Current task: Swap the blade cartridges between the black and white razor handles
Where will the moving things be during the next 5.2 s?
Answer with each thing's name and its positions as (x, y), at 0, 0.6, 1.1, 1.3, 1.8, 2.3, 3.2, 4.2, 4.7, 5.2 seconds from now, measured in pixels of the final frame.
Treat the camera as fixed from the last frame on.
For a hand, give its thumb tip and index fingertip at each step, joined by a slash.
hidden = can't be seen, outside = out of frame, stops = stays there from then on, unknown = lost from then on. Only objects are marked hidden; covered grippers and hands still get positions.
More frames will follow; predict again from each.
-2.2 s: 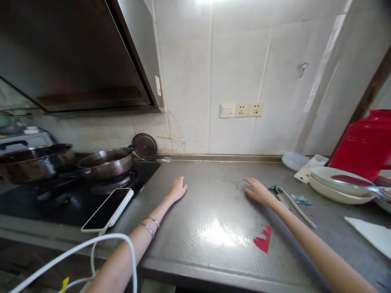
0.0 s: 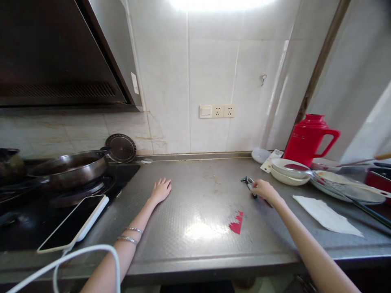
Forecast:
black and silver razor handle: (250, 186) (237, 174) (204, 173) (203, 174) (189, 186) (189, 187) (189, 181) stops
white toothbrush: (264, 197) (264, 197) (264, 197) (264, 197) (264, 197) (259, 189) (256, 187) (202, 191) stops
dark razor blade cartridge: (244, 179) (230, 166) (196, 166) (195, 166) (187, 175) stops
left hand: (170, 185)/(170, 181) (172, 183)/(175, 182) (206, 172)/(205, 180) (205, 173)/(204, 181) (190, 182)/(188, 186) (191, 186)/(188, 188) (182, 179)/(180, 185) (203, 184)/(201, 185) unknown
right hand: (253, 191)/(253, 190) (240, 181)/(240, 180) (208, 180)/(208, 181) (205, 181)/(205, 181) (223, 185)/(224, 186) (258, 189)/(260, 192) (258, 193)/(263, 200) (212, 190)/(218, 195) (241, 187)/(244, 192) (273, 192)/(262, 184)

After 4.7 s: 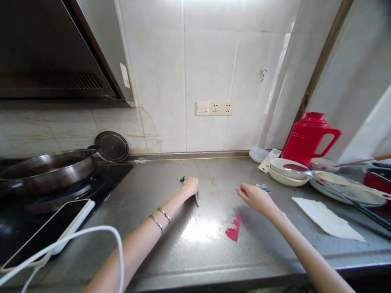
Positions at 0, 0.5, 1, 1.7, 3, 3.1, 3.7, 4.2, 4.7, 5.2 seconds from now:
black and silver razor handle: (183, 181) (183, 181) (183, 181) (183, 181) (183, 181) (183, 181) (183, 181) (183, 181) (183, 184) (187, 169)
clear pack of teal blade cartridges: (264, 188) (264, 189) (264, 189) (214, 180) (204, 183) stops
dark razor blade cartridge: (182, 178) (182, 178) (182, 178) (182, 178) (182, 178) (182, 178) (182, 178) (182, 178) (182, 178) (191, 165)
right hand: (239, 190)/(242, 195) (272, 194)/(260, 185) (270, 193)/(260, 184) (217, 186)/(212, 174) (227, 179)/(222, 173) (229, 179)/(225, 174) (228, 179)/(225, 177) (228, 180)/(225, 177) (228, 179)/(225, 177) (221, 174)/(217, 170)

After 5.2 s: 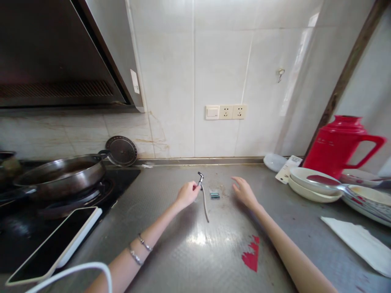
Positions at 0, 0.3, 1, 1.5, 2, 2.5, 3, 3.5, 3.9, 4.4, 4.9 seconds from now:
black and silver razor handle: (199, 184) (206, 187) (205, 203) (203, 210) (201, 207) (202, 207) (208, 201) (212, 195) (213, 189) (207, 187) (200, 183)
dark razor blade cartridge: (200, 174) (208, 174) (203, 184) (197, 191) (194, 192) (192, 195) (187, 183) (191, 187) stops
left hand: (200, 187)/(198, 192) (207, 189)/(208, 194) (191, 179)/(197, 185) (186, 181)/(193, 182) (191, 184)/(202, 187) (192, 183)/(202, 187) (185, 171)/(193, 175) (189, 172)/(191, 172) (197, 186)/(198, 184) (209, 193)/(208, 186) (205, 186)/(204, 184)
right hand: (233, 184)/(229, 179) (211, 181)/(204, 182) (205, 186)/(200, 192) (198, 190)/(195, 198) (196, 190)/(195, 203) (198, 190)/(197, 201) (205, 185)/(202, 191) (210, 181)/(206, 185) (211, 181)/(208, 178) (208, 185)/(208, 183) (212, 184)/(212, 183)

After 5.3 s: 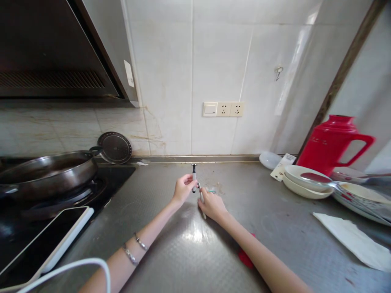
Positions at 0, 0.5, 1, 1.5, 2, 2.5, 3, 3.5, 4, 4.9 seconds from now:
black and silver razor handle: (194, 177) (194, 179) (193, 191) (193, 193) (194, 194) (191, 192) (190, 194) (193, 193) stops
white toothbrush: (202, 199) (210, 179) (216, 171) (212, 190) (215, 187) (207, 186) (207, 190) (213, 186) (211, 189) (212, 190)
left hand: (198, 181)/(197, 179) (198, 183)/(197, 180) (199, 195)/(195, 191) (199, 196)/(200, 196) (199, 197)/(199, 197) (196, 195)/(198, 194) (196, 195)/(196, 196) (196, 196)/(198, 197) stops
right hand: (201, 200)/(201, 193) (211, 186)/(207, 180) (224, 177)/(215, 170) (218, 192)/(212, 186) (217, 190)/(212, 185) (211, 187)/(206, 182) (210, 192)/(205, 187) (215, 189)/(210, 185) stops

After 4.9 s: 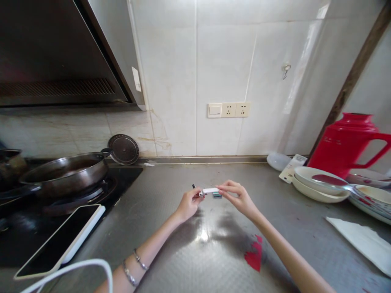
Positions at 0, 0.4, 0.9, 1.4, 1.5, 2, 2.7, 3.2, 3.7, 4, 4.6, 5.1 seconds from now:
white toothbrush: (218, 190) (216, 191) (220, 188) (217, 191) (216, 192) (221, 187) (221, 188) (217, 191) (220, 187) (219, 187) (221, 182) (224, 179)
left hand: (205, 197)/(205, 199) (204, 197)/(205, 197) (205, 199)/(209, 196) (205, 198)/(208, 198) (205, 198)/(207, 198) (204, 197)/(205, 198) (205, 198)/(206, 199) (204, 198)/(206, 199) (204, 198)/(207, 199) (204, 198)/(208, 197) (204, 196)/(205, 194) (207, 196)/(202, 190)
right hand: (220, 192)/(214, 188) (221, 191)/(215, 187) (222, 191)/(216, 187) (222, 193)/(215, 188) (222, 193)/(215, 188) (224, 191)/(218, 186) (223, 191)/(217, 187) (222, 192)/(216, 186) (223, 191)/(217, 186) (223, 190)/(217, 185) (225, 187)/(220, 181) (225, 185)/(222, 177)

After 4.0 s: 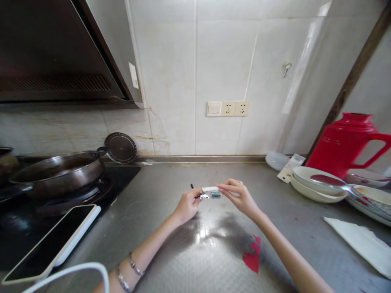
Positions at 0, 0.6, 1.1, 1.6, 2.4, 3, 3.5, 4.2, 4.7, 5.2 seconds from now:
black and silver razor handle: (200, 197) (198, 192) (198, 193) (198, 191) stops
white toothbrush: (218, 188) (220, 183) (223, 179) (212, 189) (209, 200) (210, 188) (208, 192) stops
left hand: (202, 199)/(206, 198) (202, 197)/(203, 195) (205, 197)/(200, 191) (201, 194)/(204, 195) (198, 193)/(200, 201) (198, 194)/(200, 202) (197, 193)/(199, 200) (199, 194)/(200, 203) stops
right hand: (221, 191)/(216, 186) (224, 187)/(218, 182) (223, 185)/(221, 177) (215, 200)/(212, 185) (212, 207)/(209, 191) (211, 201)/(208, 184) (210, 200)/(207, 184) (210, 201)/(208, 186) stops

